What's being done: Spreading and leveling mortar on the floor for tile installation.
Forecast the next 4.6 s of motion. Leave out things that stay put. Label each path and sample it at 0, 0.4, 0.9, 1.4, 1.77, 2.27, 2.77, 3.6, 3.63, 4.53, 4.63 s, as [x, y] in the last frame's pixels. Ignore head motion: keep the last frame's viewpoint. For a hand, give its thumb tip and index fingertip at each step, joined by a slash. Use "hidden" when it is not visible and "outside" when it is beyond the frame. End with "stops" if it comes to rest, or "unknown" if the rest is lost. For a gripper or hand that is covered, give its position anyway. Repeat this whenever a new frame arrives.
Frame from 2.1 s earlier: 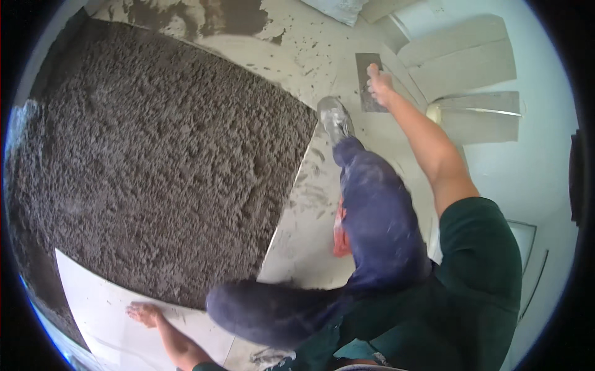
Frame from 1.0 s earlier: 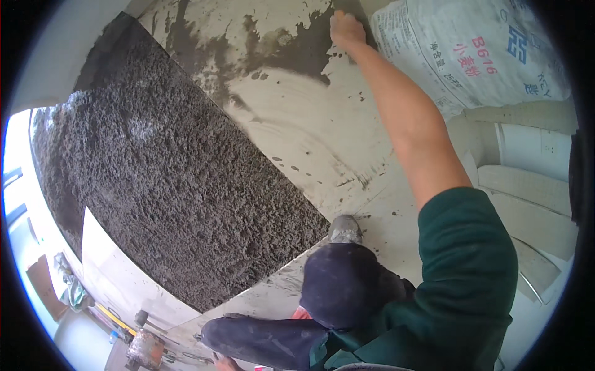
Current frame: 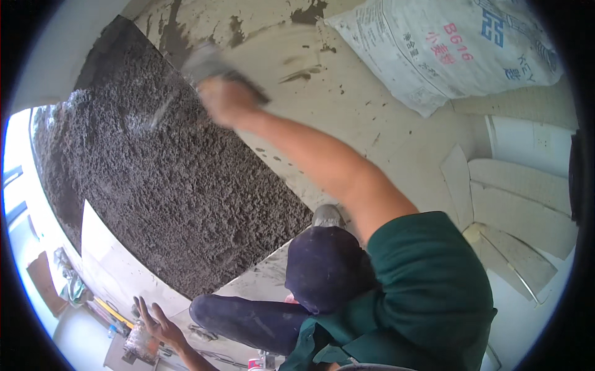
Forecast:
rectangular steel trowel with yellow handle: [223, 76] [211, 75] [327, 13] [283, 38] [313, 48] [332, 27] [332, 67] [304, 53] [301, 49] outside outside
left hand: [152, 308]/[140, 300] [181, 291]/[166, 282] [251, 235]/[234, 223] [293, 140]/[279, 115] [295, 116]/[278, 95] [289, 120]/[273, 100] [289, 120]/[274, 101] [290, 121]/[275, 102] [290, 121]/[275, 102] [293, 116]/[278, 97] [295, 114]/[281, 95]
right hand: [214, 91]/[216, 91] [206, 83]/[208, 84] [304, 16]/[312, 10] [269, 21]/[270, 38] [308, 36]/[312, 44] [317, 14]/[322, 24] [319, 60]/[320, 69] [300, 43]/[306, 53] [298, 38]/[304, 48] outside outside/[226, 0]

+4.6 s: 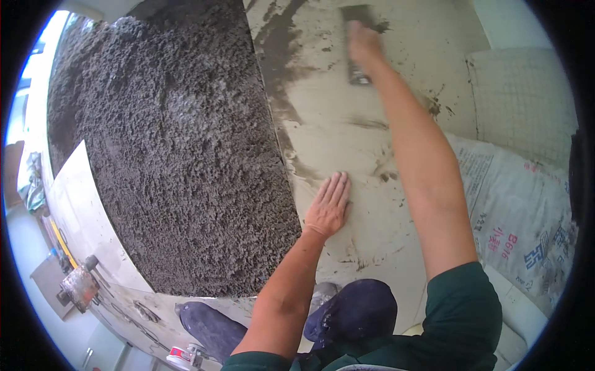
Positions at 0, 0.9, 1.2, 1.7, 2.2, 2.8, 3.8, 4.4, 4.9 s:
rectangular steel trowel with yellow handle: [360, 44] [243, 20] [340, 4] [289, 12] [292, 59] [450, 102] [369, 154] [305, 244] [315, 244]
left hand: [349, 202]/[347, 178] [345, 208]/[344, 186] [341, 205]/[340, 182] [343, 206]/[341, 183] [348, 202]/[346, 178] [354, 202]/[352, 178] [250, 304]/[256, 298] [223, 293]/[224, 288] [226, 312]/[223, 297]
right hand: [351, 22]/[350, 36] [225, 29]/[225, 27] outside [269, 0]/[274, 10] [272, 53]/[288, 58] [452, 86]/[446, 96] [336, 153]/[341, 155] [312, 249]/[318, 245] [313, 255]/[318, 244]

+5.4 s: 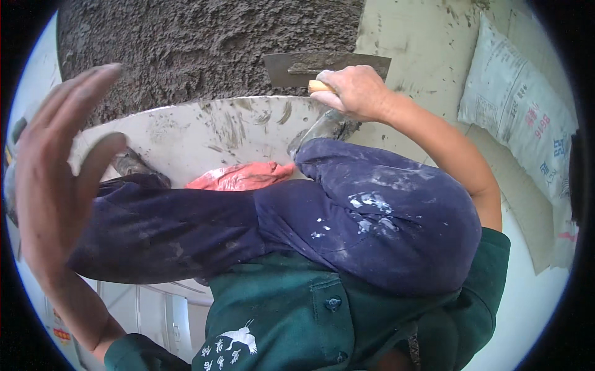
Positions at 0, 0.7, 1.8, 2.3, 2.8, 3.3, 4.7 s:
rectangular steel trowel with yellow handle: [325, 72] [357, 79] [207, 103] [212, 90] [174, 116] [124, 134] [418, 118]
right hand: [309, 96]/[323, 87] [363, 100]/[375, 91] [262, 105]/[269, 88] [265, 104]/[276, 91] [232, 133]/[238, 120] [191, 134]/[197, 123] [363, 278]/[337, 279]

